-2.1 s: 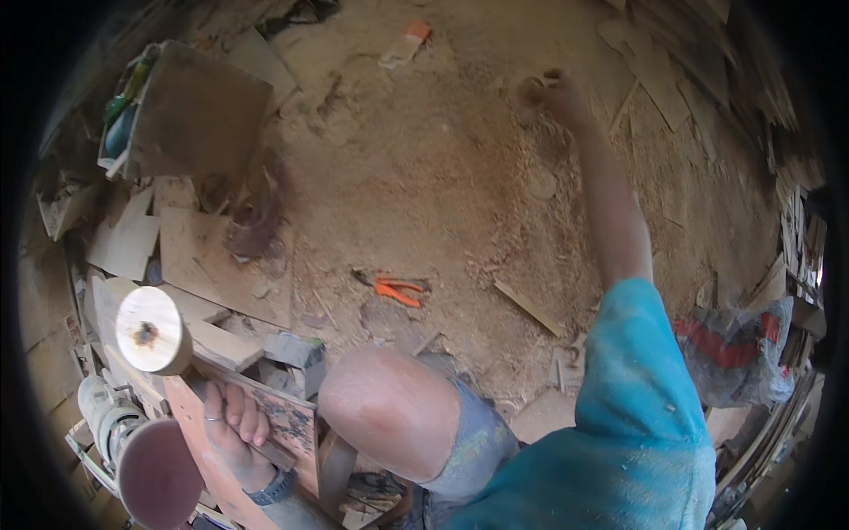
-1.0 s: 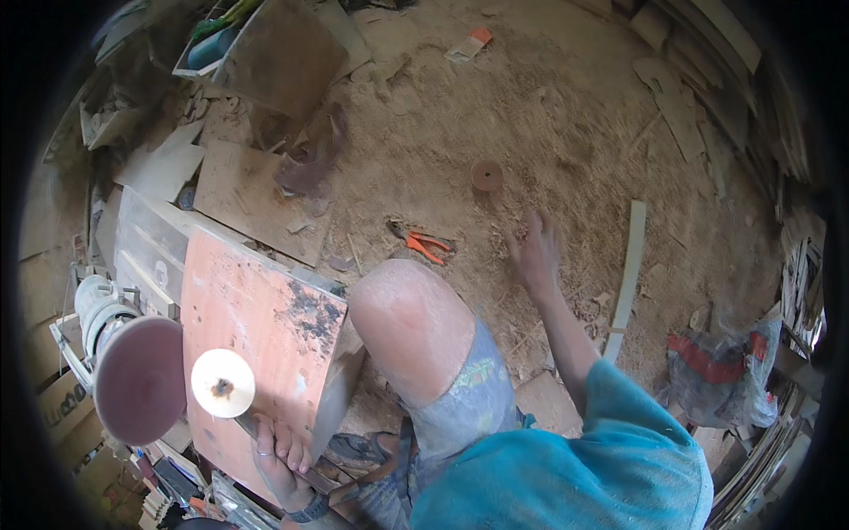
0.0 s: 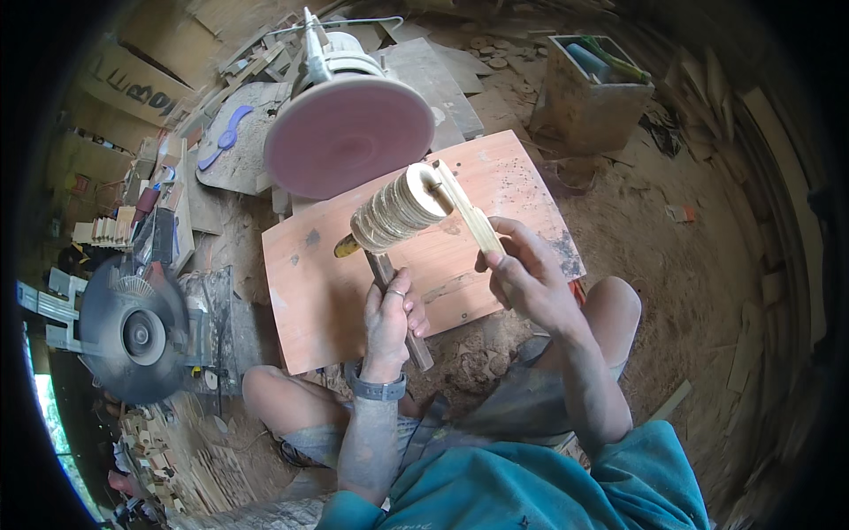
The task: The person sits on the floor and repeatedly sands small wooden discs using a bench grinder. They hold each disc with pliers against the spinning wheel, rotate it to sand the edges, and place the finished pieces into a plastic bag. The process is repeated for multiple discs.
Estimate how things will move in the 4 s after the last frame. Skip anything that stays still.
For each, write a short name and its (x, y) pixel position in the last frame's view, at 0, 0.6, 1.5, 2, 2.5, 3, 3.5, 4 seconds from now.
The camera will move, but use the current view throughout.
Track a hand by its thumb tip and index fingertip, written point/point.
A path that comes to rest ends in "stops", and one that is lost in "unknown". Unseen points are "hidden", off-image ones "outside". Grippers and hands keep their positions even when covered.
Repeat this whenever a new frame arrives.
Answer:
stack of wooden discs: (401, 208) (396, 143) (401, 150) stops
metal handle with spindle: (395, 302) (402, 224) (408, 228) stops
flat wooden stick: (471, 215) (445, 130) (443, 133) (439, 131) (438, 131) (443, 129) stops
left hand: (406, 268)/(403, 283) (402, 188)/(403, 204) (410, 194)/(413, 209) (411, 194)/(411, 211) (410, 195)/(413, 208) (414, 193)/(415, 207) stops
right hand: (489, 248)/(477, 223) (446, 152)/(451, 147) (450, 144)/(453, 140) (442, 141)/(448, 137) (443, 140)/(447, 136) (450, 139)/(452, 135) stops

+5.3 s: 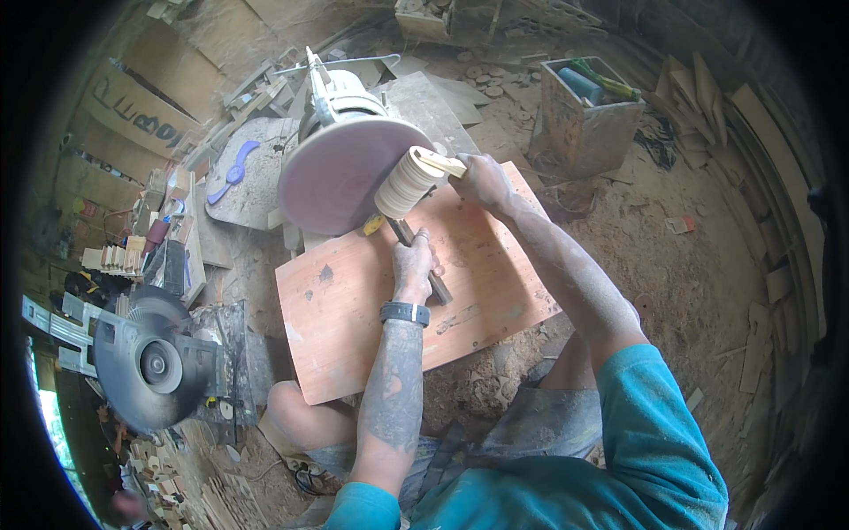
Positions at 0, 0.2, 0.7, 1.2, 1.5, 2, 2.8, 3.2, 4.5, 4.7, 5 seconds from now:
stack of wooden discs: (409, 183) (409, 183) (408, 182) (409, 183) (408, 183) (410, 183) (408, 183) (377, 234) (411, 187) stops
metal handle with spindle: (419, 257) (420, 257) (419, 257) (419, 258) (419, 258) (419, 257) (418, 256) (372, 309) (409, 257) stops
flat wooden stick: (446, 164) (446, 164) (446, 164) (446, 165) (446, 164) (446, 164) (445, 162) (436, 230) (460, 181) stops
right hand: (454, 173)/(455, 171) (454, 173)/(455, 170) (455, 174)/(458, 173) (455, 175)/(457, 171) (455, 175)/(457, 170) (456, 173)/(456, 171) (457, 173)/(455, 169) (430, 256)/(432, 254) (460, 203)/(470, 201) (464, 209)/(474, 203) (464, 210)/(471, 205)

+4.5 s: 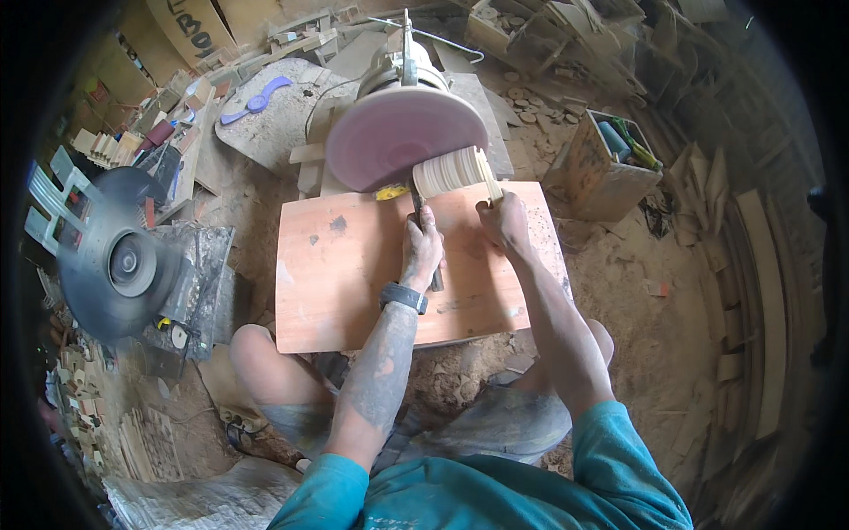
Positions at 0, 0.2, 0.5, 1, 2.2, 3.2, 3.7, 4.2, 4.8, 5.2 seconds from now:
stack of wooden discs: (447, 172) (448, 174) (449, 176) (450, 175) (446, 174) (360, 220) (302, 246) hidden hidden hidden
metal handle with spindle: (424, 235) (428, 237) (428, 236) (429, 236) (427, 235) (330, 293) (277, 330) outside hidden outside
flat wooden stick: (490, 183) (491, 182) (490, 182) (489, 181) (487, 180) (416, 236) (365, 261) (427, 224) (477, 234) (626, 358)
left hand: (425, 204)/(431, 222) (430, 205)/(434, 228) (431, 205)/(435, 230) (432, 205)/(435, 229) (428, 206)/(435, 226) (340, 281)/(336, 288) (285, 327)/(281, 320) unknown
right hand: (483, 203)/(492, 204) (486, 209)/(494, 207) (486, 210)/(492, 208) (487, 209)/(493, 211) (485, 206)/(492, 208) (398, 256)/(411, 264) (347, 277)/(362, 285) (414, 241)/(422, 252) (455, 245)/(468, 261) (612, 372)/(614, 374)

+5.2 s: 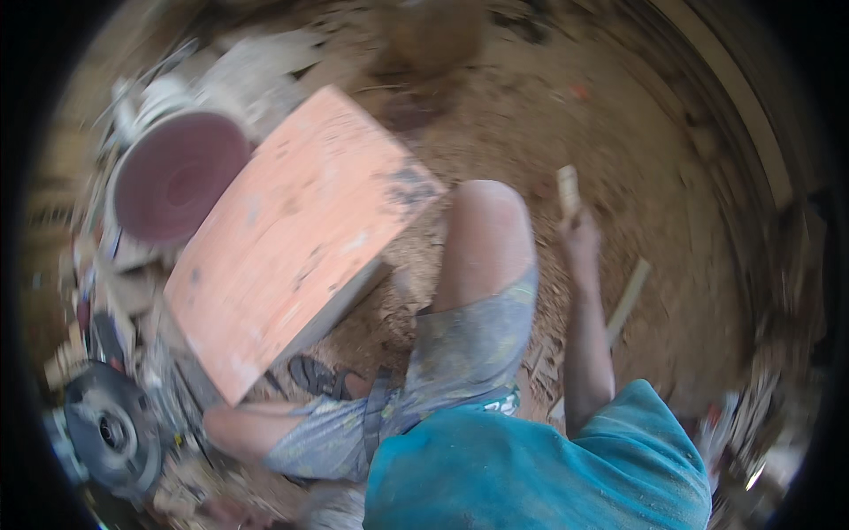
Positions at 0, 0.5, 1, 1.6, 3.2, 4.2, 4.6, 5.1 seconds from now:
metal handle with spindle: outside (321, 242) (312, 237) (306, 214) (297, 252) (308, 247) stops
flat wooden stick: (569, 195) (523, 300) stops
gray and red woven sack: (716, 431) (716, 431) (716, 431) (683, 444) (604, 238) (619, 175) (652, 149) (646, 163)
left hand: (261, 472)/(265, 465) (319, 211)/(324, 231) (310, 208)/(314, 229) (308, 184)/(313, 203) (287, 222)/(301, 241) (301, 223)/(311, 243) stops
right hand: (567, 216)/(572, 217) (572, 226)/(582, 221) (549, 239)/(575, 229) (693, 444)/(690, 449) (691, 284)/(688, 282) (726, 118)/(714, 111) unknown

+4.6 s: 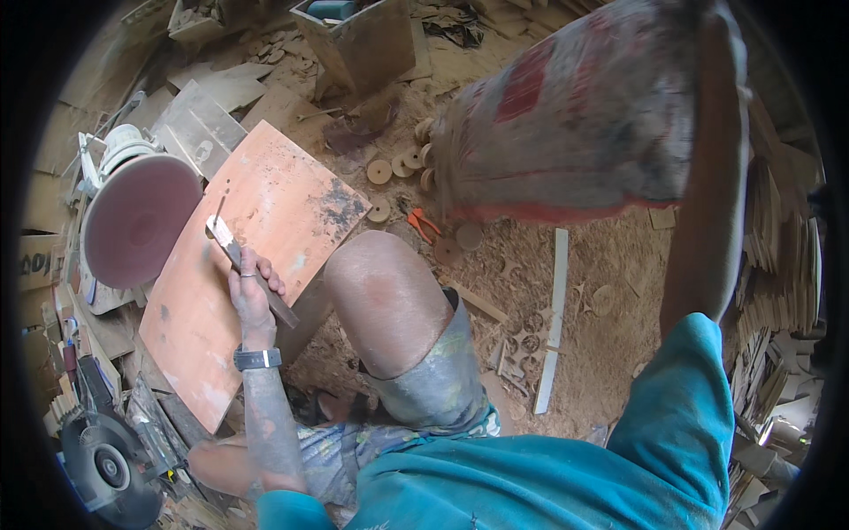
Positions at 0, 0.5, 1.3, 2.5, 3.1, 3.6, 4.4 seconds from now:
metal handle with spindle: (251, 272) (251, 272) (253, 274) (250, 275) (248, 276) (245, 279) (240, 287)
gray and red woven sack: (570, 126) (560, 141) (592, 149) (523, 121) (599, 213) (576, 284) (635, 256)
left hand: (244, 248)/(256, 265) (245, 251)/(258, 268) (245, 249)/(258, 267) (243, 250)/(254, 269) (244, 255)/(256, 274) (241, 257)/(251, 274) (230, 265)/(242, 284)
right hand: outside (527, 67)/(532, 38) (724, 102)/(708, 96) (656, 60)/(646, 68) (714, 319)/(712, 317) (654, 261)/(667, 269) (694, 227)/(690, 223)

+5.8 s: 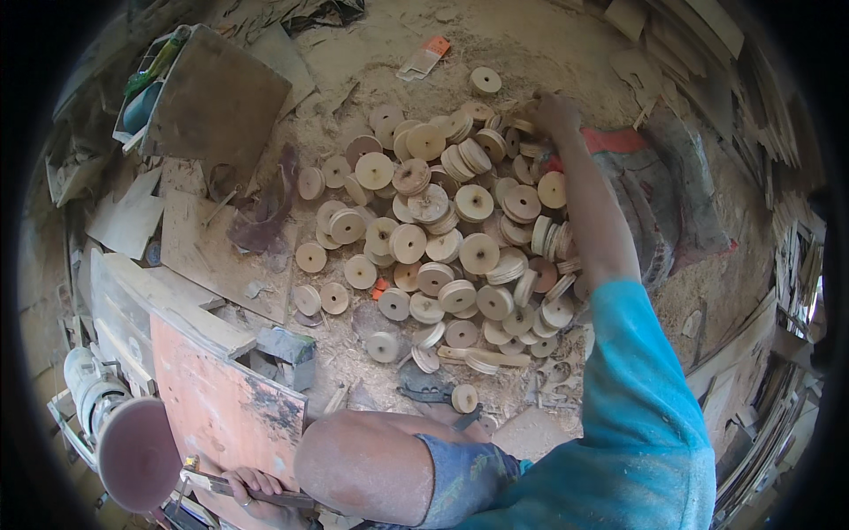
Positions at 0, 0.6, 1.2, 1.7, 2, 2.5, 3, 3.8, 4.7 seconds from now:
pale wooden disc: hidden hidden (428, 204) (358, 171) (339, 187) (311, 178) hidden hidden hidden
pale wooden disc: (383, 347) (383, 347) (383, 347) (383, 347) (383, 347) (383, 347) (361, 354) (370, 347) hidden
right hand: (529, 112)/(539, 101) (489, 68)/(502, 49) (417, 221)/(424, 179) (358, 185)/(369, 144) (356, 197)/(347, 168) (333, 195)/(319, 190) (349, 365)/(339, 335) (373, 360)/(356, 335) (348, 329)/(329, 302)

